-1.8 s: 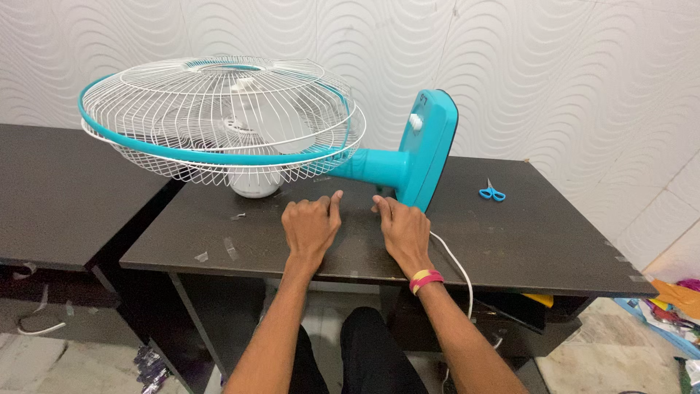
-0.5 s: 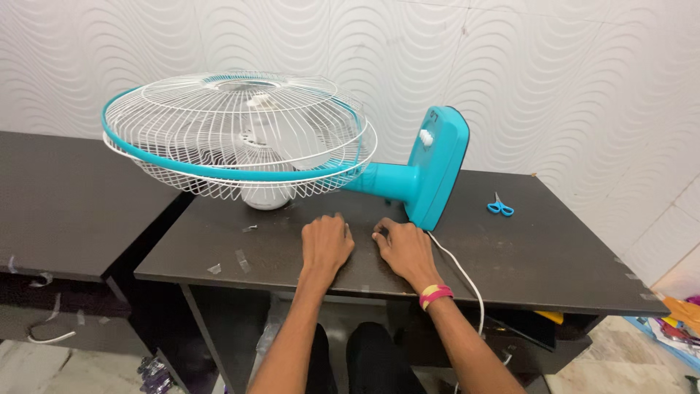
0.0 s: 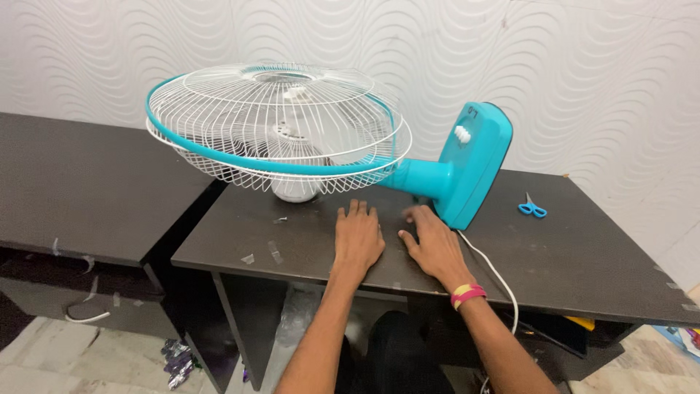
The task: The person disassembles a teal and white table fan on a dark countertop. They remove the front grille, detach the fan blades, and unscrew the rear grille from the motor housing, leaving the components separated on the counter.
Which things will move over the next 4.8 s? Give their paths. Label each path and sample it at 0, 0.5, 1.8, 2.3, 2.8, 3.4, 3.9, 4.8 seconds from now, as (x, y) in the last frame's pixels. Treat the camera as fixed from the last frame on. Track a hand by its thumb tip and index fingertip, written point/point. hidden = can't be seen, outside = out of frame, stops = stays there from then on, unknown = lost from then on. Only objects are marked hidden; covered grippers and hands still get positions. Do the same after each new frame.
teal plastic rim band: (235, 161) (235, 161) (235, 161) (235, 161) (235, 165) (235, 165) (236, 164) (206, 167)
green-handled screwdriver: hidden hidden (411, 225) (426, 191) (419, 168) (421, 174) (467, 131) (413, 106)
left hand: (376, 227)/(368, 211) (375, 227)/(367, 218) (379, 217)/(375, 217) (392, 172)/(400, 148) (380, 166)/(380, 163) (381, 175)/(384, 168) (387, 184)/(392, 163) (147, 87)/(147, 118)
right hand: (402, 233)/(408, 217) (392, 225)/(401, 202) (427, 233)/(425, 228) (440, 201)/(431, 189) (419, 173)/(414, 161) (422, 180)/(426, 173) (443, 146)/(435, 145) (397, 87)/(386, 109)

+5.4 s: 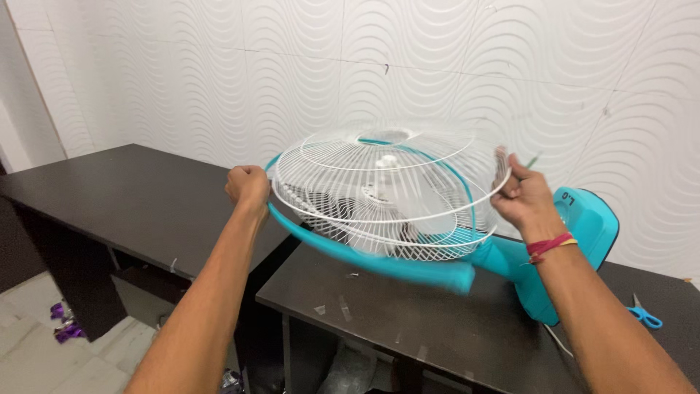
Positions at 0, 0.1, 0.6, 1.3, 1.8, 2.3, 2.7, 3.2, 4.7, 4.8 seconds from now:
white wire front grille: (388, 151) (397, 137) (451, 47) (396, 16) (226, 111) (141, 198) (174, 183) (195, 204) (214, 213) (211, 213)
teal plastic rim band: (273, 208) (270, 210) (266, 172) (284, 193) (283, 202) (295, 232) (298, 263) (299, 193) stops
green-handled screwdriver: (529, 164) (549, 158) (679, 98) (516, 74) (244, 190) (222, 208) (209, 206) (225, 239) (255, 231) (249, 232)
left hand: (256, 174)/(260, 174) (259, 178)/(264, 173) (256, 188)/(257, 179) (280, 205)/(277, 198) (279, 216)/(274, 211) (286, 232)/(285, 224) (283, 235)/(291, 232) (284, 237)/(287, 236) (296, 251)/(297, 252) (295, 250)/(297, 252)
right hand: (512, 152)/(505, 155) (533, 149)/(521, 144) (664, 68)/(656, 68) (425, 107)/(477, 58) (242, 171)/(225, 153) (237, 189)/(205, 165) (223, 199)/(215, 183) (230, 231)/(236, 216) (267, 243)/(263, 227) (258, 244)/(249, 220)

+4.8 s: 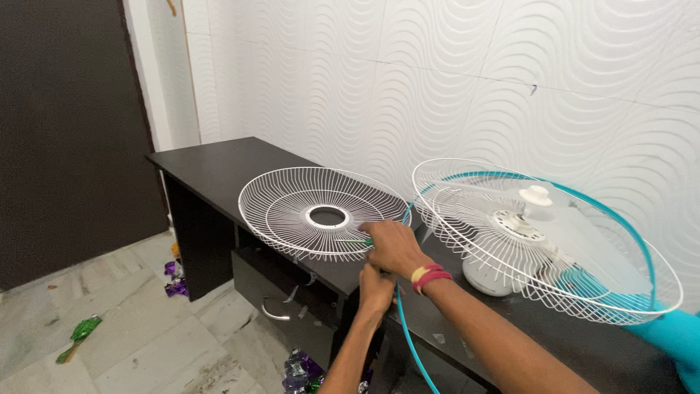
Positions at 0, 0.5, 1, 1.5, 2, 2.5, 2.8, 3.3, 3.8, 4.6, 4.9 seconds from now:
teal plastic rim band: (409, 210) (381, 148) (424, 59) (443, 84) (458, 61) (336, 46) (255, 63) (248, 168) (264, 141) (308, 167) (297, 165)
green-handled screwdriver: (359, 241) (417, 278) (643, 221) (630, 234) outside (582, 186) (401, 233) (397, 256) (395, 259) (429, 244) (447, 247)
left hand: (396, 268)/(395, 269) (364, 195)/(360, 180) (394, 139)/(389, 107) (411, 152)/(410, 126) (404, 150)/(402, 130) (301, 126)/(291, 105) (227, 136)/(216, 118) (224, 216)/(227, 200) (256, 206)/(258, 195) (359, 230)/(354, 220) (341, 222)/(329, 209)
right hand: (366, 255)/(360, 228) (403, 257)/(405, 240) (619, 234)/(628, 236) (621, 256)/(625, 265) (696, 226)/outside (542, 188)/(547, 171) (386, 234)/(405, 205) (377, 261)/(387, 258) (389, 263)/(402, 259) (417, 250)/(419, 252) (435, 259)/(441, 269)

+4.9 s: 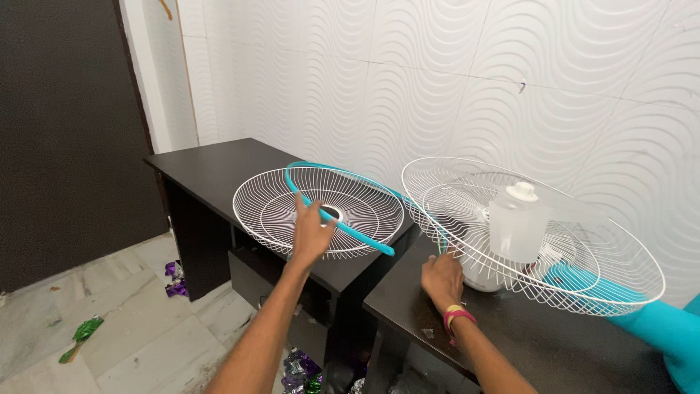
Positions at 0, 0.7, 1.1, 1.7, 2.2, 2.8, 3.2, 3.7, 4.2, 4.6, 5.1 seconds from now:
teal plastic rim band: (291, 166) (276, 166) (268, 164) (253, 165) (253, 154) (249, 161) (252, 156) (258, 143) (259, 174) (256, 178) (255, 183)
left hand: (336, 223)/(324, 210) (322, 226)/(304, 204) (313, 226)/(301, 202) (307, 218)/(297, 202) (301, 215)/(297, 217) (302, 208)/(295, 210) (311, 204)/(301, 213) (323, 212)/(316, 219) (325, 211)/(318, 220) (315, 213)/(309, 215) (311, 219)/(304, 209)
right hand: (430, 257)/(437, 268) (422, 245)/(432, 244) (430, 229)/(433, 225) (428, 210)/(430, 207) (428, 213)/(430, 209) (421, 221)/(430, 202) (421, 221)/(429, 203) (421, 222)/(427, 202) (420, 223)/(428, 206) (429, 212)/(433, 207) (432, 210)/(435, 209)

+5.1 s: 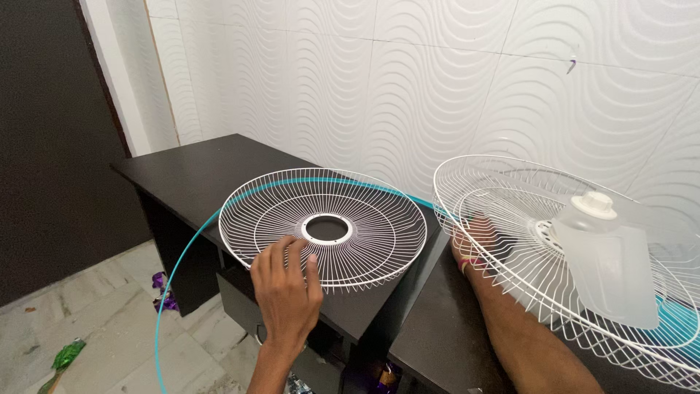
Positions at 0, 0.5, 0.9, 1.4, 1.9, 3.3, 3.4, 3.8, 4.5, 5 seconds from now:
teal plastic rim band: (241, 197) (241, 199) (244, 200) (256, 137) (262, 120) (365, 171) (367, 168) (374, 175) (260, 181) (258, 177)
left hand: (314, 257)/(304, 243) (197, 300)/(155, 307) (222, 280)/(231, 284) (266, 205)/(249, 194) (264, 186)/(251, 166) (339, 215)/(348, 177) (343, 207)/(352, 172) (348, 207)/(352, 186) (214, 223)/(209, 211) (231, 282)/(203, 260)
right hand: (456, 221)/(459, 218) (452, 225)/(458, 224) (450, 226)/(455, 225) (446, 227)/(451, 223) (456, 214)/(461, 211) (448, 219)/(452, 214) (447, 220)/(451, 215) (445, 221)/(449, 216) (444, 223)/(447, 216) (460, 242)/(463, 233)

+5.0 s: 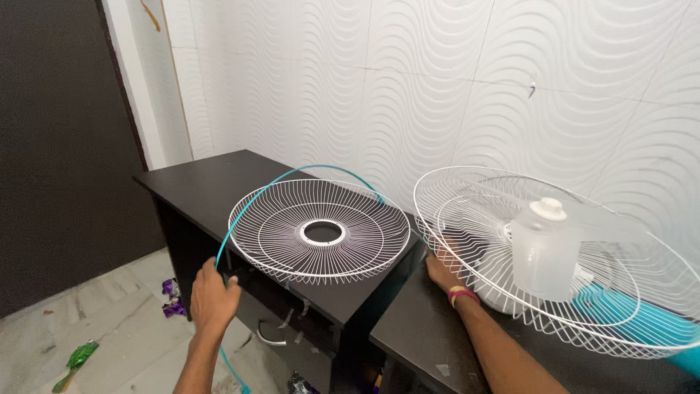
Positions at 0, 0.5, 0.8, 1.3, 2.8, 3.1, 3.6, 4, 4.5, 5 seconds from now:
teal and white table fan: (599, 303) (599, 303) (599, 303) (599, 303) (552, 307) (552, 306) (552, 297) (550, 304) (540, 289) (545, 284)
teal plastic rim band: (257, 194) (247, 205) stops
green-handled screwdriver: hidden (430, 263) (409, 288) (514, 324) (512, 377) (495, 373) outside outside outside outside
small metal screw: hidden hidden hidden (477, 389) (477, 389) (487, 388) outside outside outside outside
left hand: (233, 279)/(211, 261) (248, 269)/(222, 244) (307, 249)/(289, 222) (453, 244)/(445, 217) (549, 290)/(509, 272) (548, 292)/(509, 272) (551, 303)/(512, 276) (528, 348)/(500, 310) (571, 348)/(486, 288) (570, 352)/(491, 297)
right hand: (429, 248)/(433, 241) (422, 263)/(431, 260) (395, 287)/(403, 287) (501, 321)/(504, 314) outside/(496, 371) outside/(494, 390) outside outside outside outside

